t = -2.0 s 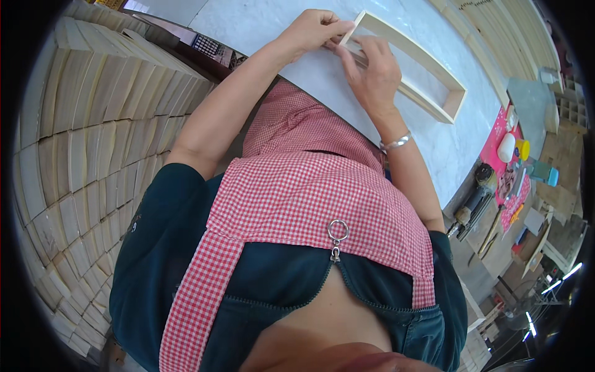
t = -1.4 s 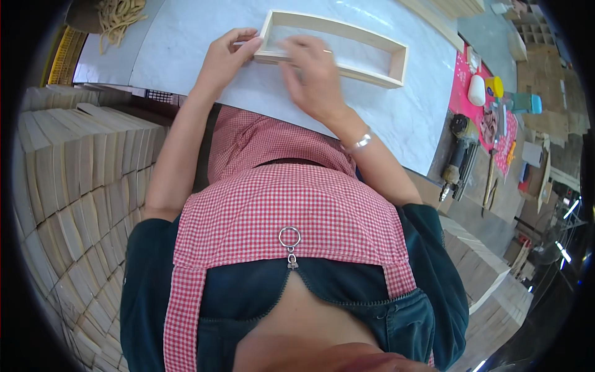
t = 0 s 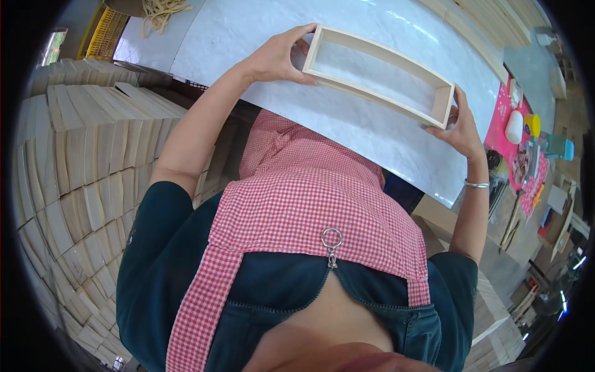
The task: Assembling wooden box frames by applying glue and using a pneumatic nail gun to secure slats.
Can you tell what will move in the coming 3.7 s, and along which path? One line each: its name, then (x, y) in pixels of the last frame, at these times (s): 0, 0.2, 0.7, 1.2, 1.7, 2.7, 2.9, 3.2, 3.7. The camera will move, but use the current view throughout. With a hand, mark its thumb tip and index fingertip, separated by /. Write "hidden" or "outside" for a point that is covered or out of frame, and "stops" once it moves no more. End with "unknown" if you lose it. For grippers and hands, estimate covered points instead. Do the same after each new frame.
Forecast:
rectangular wooden box frame: (379, 74) (381, 76) (379, 76) (376, 72) (379, 74) (391, 60) (393, 57) stops
white glue bottle with red nozzle: (514, 126) (514, 126) (514, 126) (514, 126) (514, 126) (536, 123) (486, 91) (395, 74) (384, 63)
left hand: (312, 83)/(317, 28) (310, 84)/(318, 30) (308, 85)/(316, 31) (305, 79)/(312, 28) (304, 76)/(307, 30) (372, 86)/(390, 73) (378, 87)/(395, 73) (382, 113)/(387, 90) (382, 116)/(385, 93)
right hand: (429, 133)/(448, 84) (431, 128)/(449, 82) (429, 127)/(448, 78) (426, 124)/(447, 80) (429, 125)/(442, 87) (536, 126)/(537, 130) (496, 105)/(503, 102) (402, 80)/(428, 59) (387, 69)/(413, 44)

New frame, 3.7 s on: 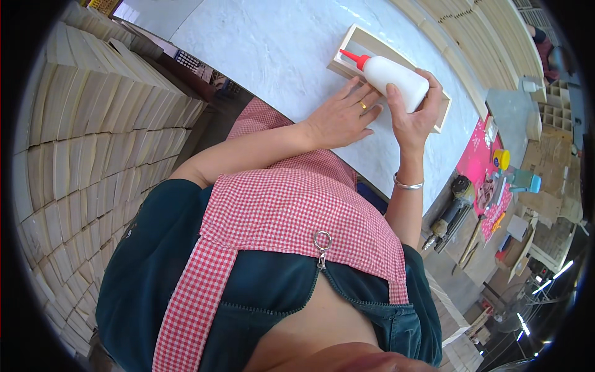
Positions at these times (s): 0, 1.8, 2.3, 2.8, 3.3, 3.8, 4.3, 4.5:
white glue bottle with red nozzle: (391, 81) (466, 132) (468, 146) (456, 164) (386, 98) (420, 130) (450, 165) (456, 172)
right hand: (389, 87)/(417, 70) (462, 132)/(483, 136) (464, 145)/(485, 150) (451, 165)/(472, 166) (382, 103)/(413, 92) (415, 131)/(443, 129) (447, 165)/(467, 169) (454, 171)/(471, 177)

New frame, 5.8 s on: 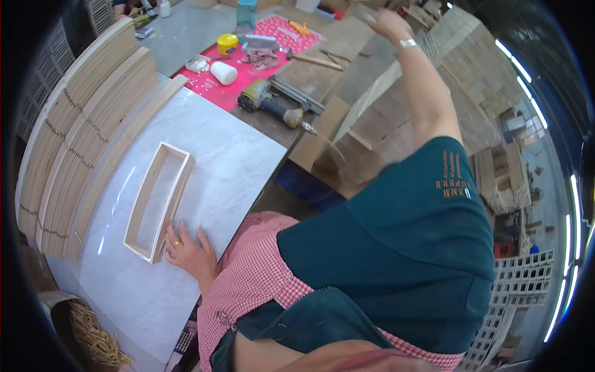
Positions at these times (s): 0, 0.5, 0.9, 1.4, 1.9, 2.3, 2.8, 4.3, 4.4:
flat striped wooden panel: hidden (406, 62) (373, 14) (179, 217) (147, 206) (149, 205) (152, 206) (157, 202) (157, 202)
left hand: (198, 232)/(181, 224) (199, 231)/(182, 224) (193, 232)/(176, 223) (156, 270)/(151, 255) (149, 285)/(141, 283) (156, 262)/(150, 262) (155, 261)/(151, 262) (153, 260)/(155, 259) (154, 260)/(156, 259)
right hand: (365, 25)/(378, 24) (403, 57)/(414, 65) (367, 28)/(383, 27) (212, 219)/(172, 209) (182, 174)/(145, 169) (179, 166)/(147, 165) (179, 167)/(150, 166) (195, 147)/(193, 150) (195, 147)/(194, 150)

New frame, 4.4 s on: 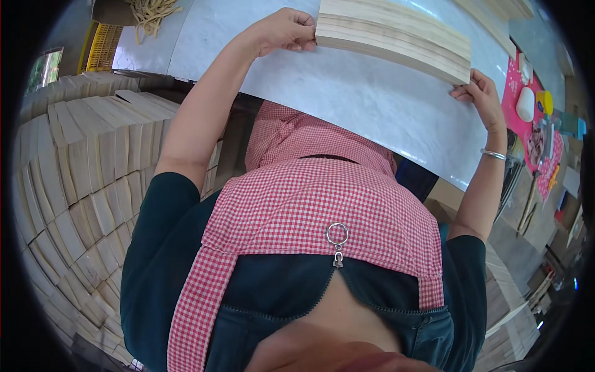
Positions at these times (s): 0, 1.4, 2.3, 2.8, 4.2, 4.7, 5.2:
rectangular wooden box frame: (390, 59) (390, 59) (390, 59) (390, 59) (390, 59) (390, 59) (379, 63)
yellow pneumatic nail gun: (503, 170) (503, 170) (503, 170) (503, 170) (505, 145) (496, 133) (505, 138)
left hand: (317, 35)/(318, 37) (295, 36)/(291, 31) (289, 37)/(285, 32) (292, 37)/(287, 30) (423, 77)/(419, 55) (425, 78)/(422, 56) (345, 60)/(342, 39)
right hand: (463, 80)/(458, 77) (453, 90)/(454, 87) (454, 92)/(453, 97) (452, 88)/(453, 91) (498, 142)/(499, 160) (487, 130)/(491, 153) (493, 137)/(496, 154)

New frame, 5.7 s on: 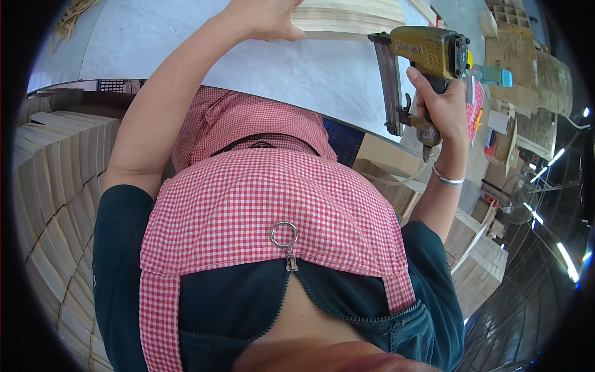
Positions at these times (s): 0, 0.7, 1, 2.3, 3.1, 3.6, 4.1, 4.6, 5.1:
rectangular wooden box frame: (335, 35) (333, 34) (322, 34) (245, 10) (259, 4) (263, 11) (263, 12) (264, 14) (260, 11)
flat striped wooden panel: (346, 15) (342, 14) (330, 11) outside outside outside outside outside outside
yellow pneumatic nail gun: (422, 71) (416, 63) (408, 61) (386, 65) (372, 41) (363, 26) (371, 28) (374, 18) (381, 33)
left hand: (299, 37)/(292, 16) (298, 39)/(291, 16) (279, 40)/(276, 13) (256, 63)/(234, 24) outside outside outside outside outside
right hand: (409, 71)/(416, 88) (406, 63)/(414, 80) (393, 66)/(402, 78) (369, 77)/(378, 72) (363, 56)/(374, 53) (353, 44)/(366, 36) (360, 43)/(373, 37) (364, 29)/(375, 27) (368, 45)/(378, 47)

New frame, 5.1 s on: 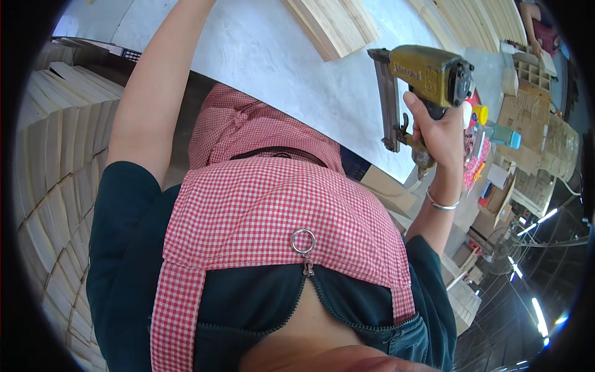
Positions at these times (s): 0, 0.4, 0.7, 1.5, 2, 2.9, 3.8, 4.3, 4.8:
rectangular wooden box frame: (311, 28) (315, 37) (323, 48) stops
flat striped wooden panel: (337, 19) (341, 21) (322, 25) stops
yellow pneumatic nail gun: (421, 91) (426, 121) (446, 113) (445, 147) (449, 175) (437, 168) (436, 171) (436, 167) (431, 167)
strip of metal nails: hidden hidden hidden hidden hidden hidden (470, 162) (441, 160) (433, 148)
left hand: outside (325, 31)/outside (371, 55)/(362, 16) (410, 170)/(414, 162) (380, 183)/(382, 166) (394, 168)/(385, 167) stops
right hand: (406, 98)/(413, 100) (415, 125)/(420, 127) (433, 115)/(436, 119) (443, 149)/(431, 155) (464, 181)/(450, 179) (472, 158)/(469, 159) (474, 163)/(473, 162) (456, 169)/(453, 166) (444, 148)/(443, 145)

